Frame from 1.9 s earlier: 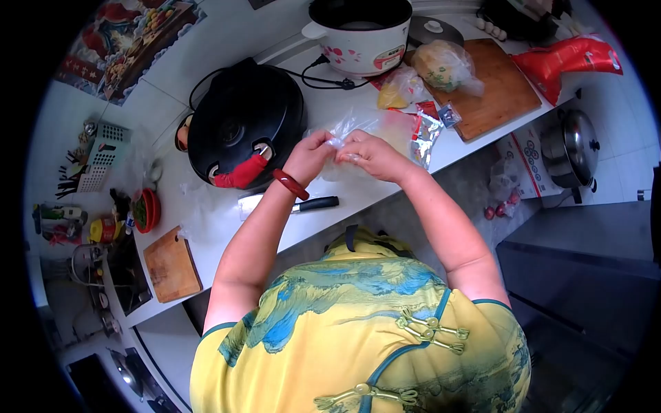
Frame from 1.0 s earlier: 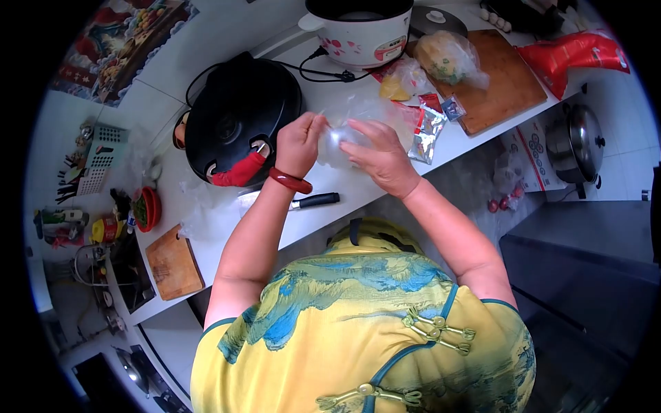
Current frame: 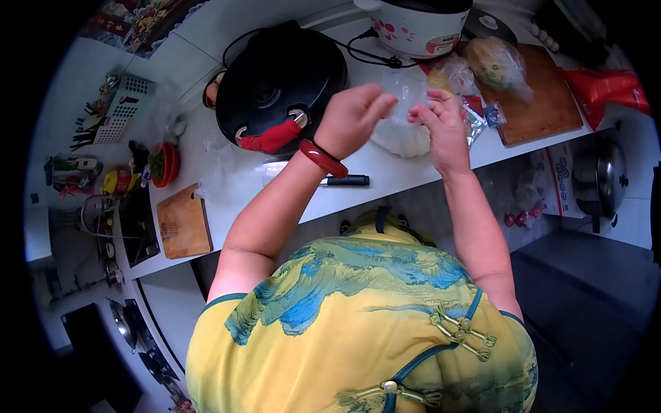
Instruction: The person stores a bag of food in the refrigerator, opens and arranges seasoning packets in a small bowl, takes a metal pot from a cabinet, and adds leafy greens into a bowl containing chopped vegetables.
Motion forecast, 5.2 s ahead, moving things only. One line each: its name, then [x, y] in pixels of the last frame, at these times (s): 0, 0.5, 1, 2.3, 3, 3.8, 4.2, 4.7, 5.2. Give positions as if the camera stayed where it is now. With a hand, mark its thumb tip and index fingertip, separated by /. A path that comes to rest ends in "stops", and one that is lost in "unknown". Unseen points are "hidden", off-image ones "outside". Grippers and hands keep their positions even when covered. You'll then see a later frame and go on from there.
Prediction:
clear plastic bag of pale food: [401, 116] [420, 120] [416, 126] [409, 116] [460, 85] [479, 372] [509, 369] [537, 336] [540, 336]
gray refrigerator door: hidden hidden hidden hidden hidden [556, 386] [556, 386] [569, 388] [581, 385]
left hand: [389, 99]/[383, 111] [433, 134]/[433, 94] [407, 146]/[410, 137] [377, 99]/[377, 98] [391, 162]/[377, 128] [473, 353]/[490, 342] [510, 378]/[515, 376] [533, 354]/[533, 351] [535, 355]/[533, 352]
right hand: [422, 109]/[421, 100] [434, 114]/[421, 110] [418, 150]/[410, 141] [407, 156]/[412, 141] [489, 100]/[501, 95] [490, 377]/[493, 377] [515, 388]/[521, 383] [578, 380]/[583, 377] [579, 372]/[582, 369]

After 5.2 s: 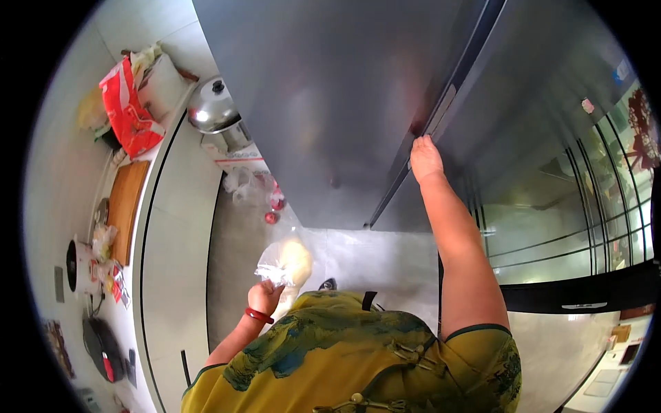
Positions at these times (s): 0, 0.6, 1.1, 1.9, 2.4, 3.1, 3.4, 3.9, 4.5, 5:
clear plastic bag of pale food: [287, 262] [343, 287] [398, 249] [481, 84] [469, 90] [469, 90] hidden hidden hidden hidden
gray refrigerator door: [475, 129] [533, 205] [556, 236] [561, 233] [559, 232] [513, 266] [419, 237] [370, 231] hidden hidden
left hand: [282, 287]/[271, 292] [339, 303]/[330, 305] [399, 261]/[388, 260] [479, 76]/[476, 75] [465, 164]/[462, 167] [310, 337]/[306, 330] [271, 363]/[268, 356] [230, 405]/[230, 404] [211, 380]/[214, 381] [237, 389]/[240, 390]
right hand: [418, 155]/[419, 145] [465, 298]/[480, 278] [510, 302]/[524, 296] [515, 295]/[519, 295] [508, 300]/[514, 302] [462, 307]/[479, 289] [396, 261]/[409, 239] [273, 305]/[276, 297] [142, 266]/[142, 261] [102, 274]/[98, 279]

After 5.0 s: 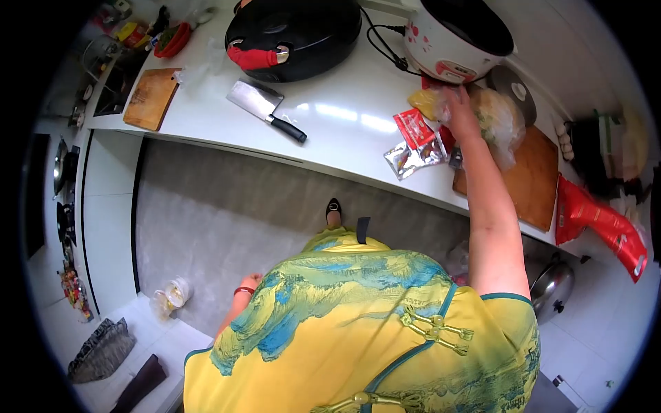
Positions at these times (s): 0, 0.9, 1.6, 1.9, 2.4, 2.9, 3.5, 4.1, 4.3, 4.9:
small plastic bag with yellow food: [432, 102] [361, 100] stops
red seasoning packet: [430, 83] [434, 85] [417, 103] [430, 96] [402, 137] [380, 139] [353, 160] [338, 163] [337, 167] [413, 165]
red seasoning packet with white print: [414, 128] [414, 128] [414, 128] [414, 128] [408, 152] [387, 167] [365, 179] [351, 180] [351, 184] hidden
small blue seasoning sachet: [458, 158] [458, 158] [458, 158] [458, 158] [458, 158] [458, 158] [461, 156] [412, 141] [419, 127] [430, 157]
small red seasoning sachet: [425, 135] [425, 135] [425, 135] [425, 135] [425, 135] [425, 135] [425, 135] [408, 136] [418, 124] [432, 160]
left hand: [263, 276]/[262, 274] [272, 249]/[270, 247] [286, 240]/[284, 237] [286, 245]/[284, 243] [308, 208]/[307, 200] [379, 144]/[387, 134] [354, 166]/[358, 152] [338, 169]/[342, 154] [337, 172]/[342, 157] [405, 165]/[409, 159]
right hand: [454, 112]/[446, 91] [427, 104]/[437, 89] [419, 106]/[440, 102] [431, 97]/[438, 83] [406, 140]/[413, 125] [383, 147]/[386, 137] [461, 159]/[477, 149] [419, 138]/[420, 133] [425, 125]/[424, 112] [439, 156]/[431, 146]

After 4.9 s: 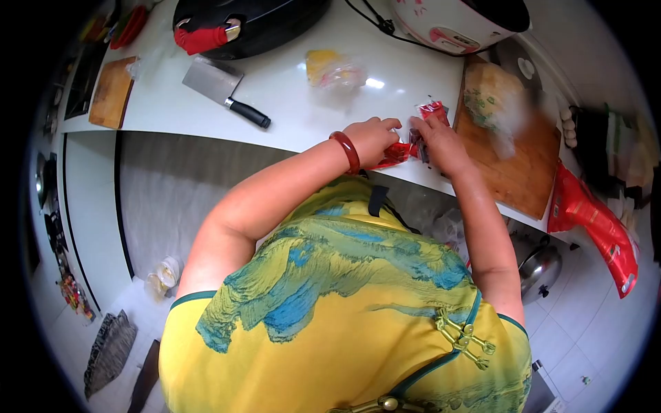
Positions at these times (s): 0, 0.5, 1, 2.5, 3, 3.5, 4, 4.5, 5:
red seasoning packet: [395, 154] [395, 160] [362, 130] [395, 129] [369, 141] [279, 171] [127, 251] [102, 265] [88, 270]
small blue seasoning sachet: [416, 140] [422, 131] [421, 122] hidden hidden hidden hidden hidden hidden
small red seasoning sachet: [418, 146] [426, 114] [424, 103] hidden hidden hidden hidden hidden hidden
left hand: [385, 153]/[390, 145] [393, 154]/[393, 150] [361, 140]/[358, 117] [386, 123]/[395, 109] [367, 131]/[376, 114] [269, 164]/[276, 140] [119, 257]/[122, 234] [98, 271]/[98, 261] [86, 273]/[85, 268]
right hand: [428, 141]/[418, 128] [430, 124]/[439, 111] [428, 114]/[433, 90] [409, 139]/[410, 94] [389, 143]/[383, 101] [303, 152]/[290, 121] [177, 160]/[184, 165] [104, 144]/[114, 142] [64, 148]/[70, 143]

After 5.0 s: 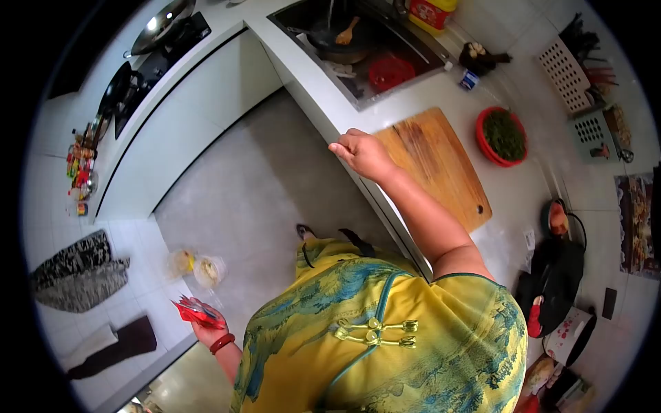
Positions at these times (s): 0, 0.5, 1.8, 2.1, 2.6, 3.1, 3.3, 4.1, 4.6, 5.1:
red seasoning packet: [198, 312] [145, 172] [128, 170] [119, 223] [110, 244] [85, 211] [80, 195] [88, 178] [88, 183] [91, 176]
left hand: [190, 312]/[187, 299] [135, 167]/[140, 155] [117, 168]/[117, 164] [107, 223]/[108, 220] [99, 242]/[101, 241] [78, 208]/[78, 209] [75, 194]/[74, 196] [85, 181]/[80, 180] [82, 197]/[85, 199] [84, 185]/[89, 184]
right hand: [336, 145]/[346, 150] [366, 35]/[384, 35] [307, 8]/[315, 3] [242, 43]/[247, 31] [163, 125]/[162, 123] [140, 134]/[141, 133] [146, 136]/[149, 135] [113, 168]/[115, 166] [88, 180]/[92, 174] [93, 175]/[96, 172]

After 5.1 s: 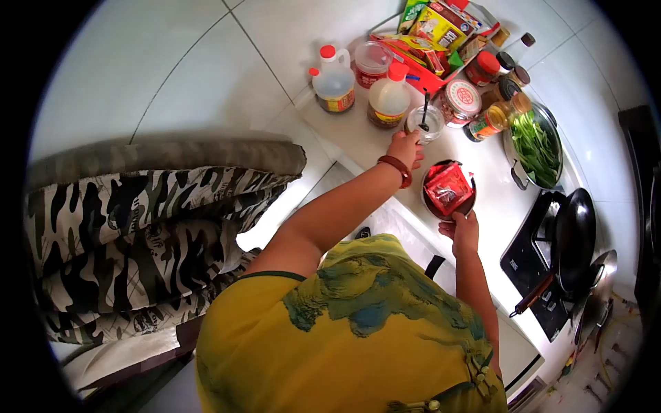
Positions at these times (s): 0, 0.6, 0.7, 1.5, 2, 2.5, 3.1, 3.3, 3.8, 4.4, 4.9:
red seasoning packet: [448, 189] [435, 159] [431, 154] [419, 137] [420, 138] [412, 134] [412, 137] [419, 148] stops
small steel bowl: [448, 191] [436, 161] [432, 155] [419, 139] [420, 140] [408, 136] [410, 138] [417, 149] stops
glass jar with black spoon: [424, 123] [421, 94] stops
red-capped jug of amber liquid: [388, 100] [388, 100] [387, 100] [381, 88] stops
clear plastic jar with red label: [372, 63] [372, 63] [372, 63] [372, 63] [372, 63] [372, 63] [372, 63] [372, 63] [372, 63] [374, 52] [384, 8]
left hand: [418, 132]/[415, 136] [396, 130]/[397, 129] [391, 127]/[395, 127] [356, 117]/[337, 110] [361, 123]/[356, 115] [388, 143]/[382, 139] [396, 154]/[396, 144] [402, 161]/[401, 152] [366, 195]/[363, 184] [318, 241]/[318, 238] [340, 215]/[342, 205]
right hand: [455, 213]/[455, 208] [443, 181]/[441, 180] [440, 174]/[438, 173] [428, 159]/[426, 159] [429, 160]/[427, 162] [421, 177]/[417, 172] [454, 213]/[448, 207] [455, 208]/[449, 202] [427, 58]/[425, 38] [372, 65]/[357, 44] [411, 10]/outside

